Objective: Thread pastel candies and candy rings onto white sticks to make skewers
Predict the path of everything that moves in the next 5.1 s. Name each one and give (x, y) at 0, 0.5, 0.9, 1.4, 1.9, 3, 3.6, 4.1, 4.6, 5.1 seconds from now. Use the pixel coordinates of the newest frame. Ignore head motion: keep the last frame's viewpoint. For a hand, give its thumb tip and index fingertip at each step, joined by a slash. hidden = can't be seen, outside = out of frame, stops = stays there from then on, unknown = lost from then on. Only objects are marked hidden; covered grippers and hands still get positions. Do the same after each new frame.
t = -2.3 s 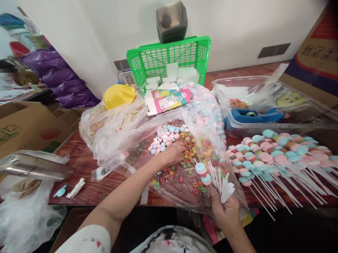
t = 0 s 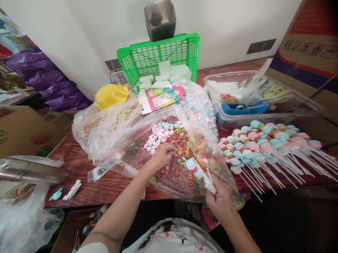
bundle of white sticks: (209, 184) (208, 185) (205, 184) (204, 183) (202, 187) (210, 186) (203, 186) (205, 185) (210, 191) (209, 197)
pastel candy skewer: (195, 169) (195, 170) (193, 170) (193, 167) (190, 170) (196, 172) (190, 171) (191, 169) (188, 171) (185, 175)
left hand: (174, 152)/(177, 154) (177, 157)/(179, 154) (179, 158)/(176, 155) (181, 163)/(185, 159) (184, 165)/(180, 153) (150, 143)/(150, 141) (154, 154)/(159, 152) (171, 156)/(169, 148) (173, 160)/(175, 151) (172, 166)/(173, 161)
right hand: (210, 186)/(202, 175) (211, 186)/(203, 175) (211, 188)/(201, 175) (211, 188)/(202, 176) (211, 193)/(200, 178) (212, 188)/(204, 177) (211, 189)/(200, 177) (212, 190)/(202, 176) (213, 192)/(203, 178) (212, 192)/(202, 182)

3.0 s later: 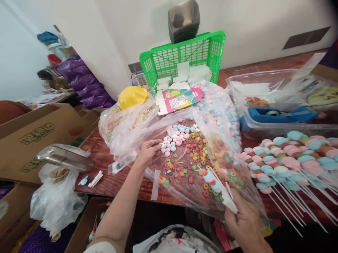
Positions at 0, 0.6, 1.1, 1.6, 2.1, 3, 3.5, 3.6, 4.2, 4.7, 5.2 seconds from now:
bundle of white sticks: (229, 200) (221, 198) (224, 197) (229, 207) (229, 213) (221, 209) (214, 202) (211, 198) (212, 189) (227, 195) (226, 188)
pastel candy skewer: (213, 181) (206, 179) (207, 177) (205, 180) (202, 184) (201, 182) (201, 177) (200, 176) (202, 170) (211, 175) (206, 177)
left hand: (166, 145)/(165, 142) (168, 155)/(173, 154) (187, 160)/(185, 151) (190, 166)/(191, 156) (188, 172)/(189, 167) (190, 174)/(188, 168) (190, 167)/(190, 163) (190, 170)/(190, 165) (202, 171)/(198, 161) (205, 156)/(208, 159) (203, 154)/(204, 166)
right hand: (232, 202)/(222, 188) (230, 204)/(218, 188) (232, 205)/(220, 187) (233, 207)/(222, 191) (233, 208)/(221, 195) (227, 207)/(216, 193) (226, 209)/(214, 190) (225, 208)/(213, 189) (222, 205)/(213, 190) (226, 199)/(216, 191) (216, 193)/(213, 205)

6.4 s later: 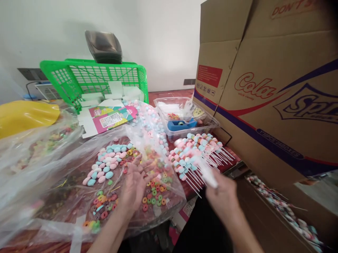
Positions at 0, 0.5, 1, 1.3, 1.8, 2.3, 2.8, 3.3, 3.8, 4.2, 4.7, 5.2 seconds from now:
bundle of white sticks: (208, 174) (199, 183) (190, 192) (152, 208) (176, 186) (176, 179) (153, 203) (156, 211) (160, 199) (165, 205) (163, 208) (158, 207)
pastel candy skewer: hidden hidden hidden hidden hidden hidden (123, 189) (121, 200) (123, 204) (122, 210) (127, 200) (134, 191)
left hand: (135, 161)/(144, 158) (144, 194)/(148, 197) (101, 182)/(105, 184) (105, 185)/(107, 186) (112, 179)/(114, 184) (116, 179)/(121, 174) (111, 198)/(111, 182) (112, 205)/(117, 190) (114, 206)/(117, 200) (115, 209)/(116, 206) (123, 198)/(123, 191) (132, 204)/(136, 187)

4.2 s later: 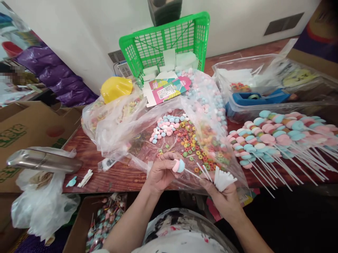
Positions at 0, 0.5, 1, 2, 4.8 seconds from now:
bundle of white sticks: (222, 180) (219, 181) (213, 178) (241, 160) (214, 179)
pastel candy skewer: (180, 167) (183, 161) (190, 156) (222, 156) (202, 170)
left hand: (177, 164)/(178, 162) (182, 158)/(181, 153) (189, 165)/(193, 153) (200, 167)/(206, 157) (152, 142)/(157, 142)
right hand: (202, 180)/(199, 185) (201, 180)/(196, 180) (204, 178)/(198, 179) (225, 165)/(220, 157) (212, 180)/(206, 173)

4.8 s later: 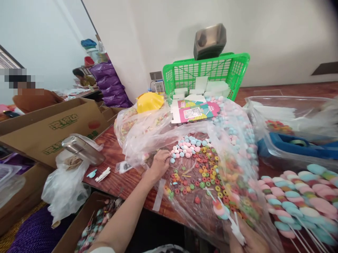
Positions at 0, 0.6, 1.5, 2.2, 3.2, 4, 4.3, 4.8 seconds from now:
bundle of white sticks: (236, 230) (232, 227) (235, 224) (226, 221) (233, 220) (247, 213) (231, 218) (233, 219)
pastel candy skewer: (221, 210) (220, 212) (220, 207) (215, 207) (218, 205) (230, 205) (216, 205) (220, 204)
left hand: (170, 158)/(175, 160) (169, 164)/(174, 164) (205, 183)/(204, 179) (204, 190)/(199, 168) (207, 190)/(209, 178) (203, 190)/(205, 179) (205, 185)/(206, 180) (212, 189)/(212, 186)
right hand: (232, 230)/(226, 217) (239, 236)/(225, 216) (233, 223)/(224, 226) (228, 225)/(221, 227) (228, 222)/(219, 219) (234, 217)/(228, 220) (228, 222)/(217, 215) (229, 221)/(220, 216)

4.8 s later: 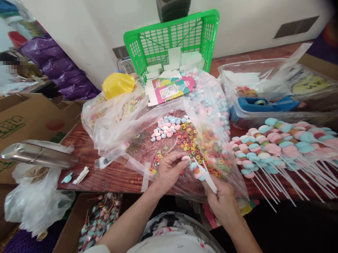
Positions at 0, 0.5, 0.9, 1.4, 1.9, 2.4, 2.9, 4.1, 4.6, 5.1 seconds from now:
bundle of white sticks: (209, 180) (205, 184) (210, 181) (214, 180) (234, 175) (209, 181) (200, 188) (212, 187) (231, 193) (219, 183)
pastel candy skewer: (198, 171) (194, 173) (198, 172) (202, 175) (212, 167) (192, 169) (187, 171) (193, 170) (208, 170) (200, 168)
left hand: (189, 161)/(190, 158) (189, 169)/(196, 160) (191, 164)/(196, 157) (197, 169)/(202, 163) (179, 149)/(181, 140) (179, 150)/(181, 154) (156, 141)/(159, 138) (168, 151)/(169, 148) (167, 155)/(174, 152) (168, 155)/(175, 150)
right hand: (206, 182)/(199, 180) (201, 186)/(197, 189) (206, 184)/(201, 188) (206, 183)/(202, 187) (212, 176)/(212, 187) (199, 178)/(196, 181) (199, 186)/(190, 175) (200, 183)/(195, 179) (207, 182)/(205, 179) (203, 181)/(200, 180)

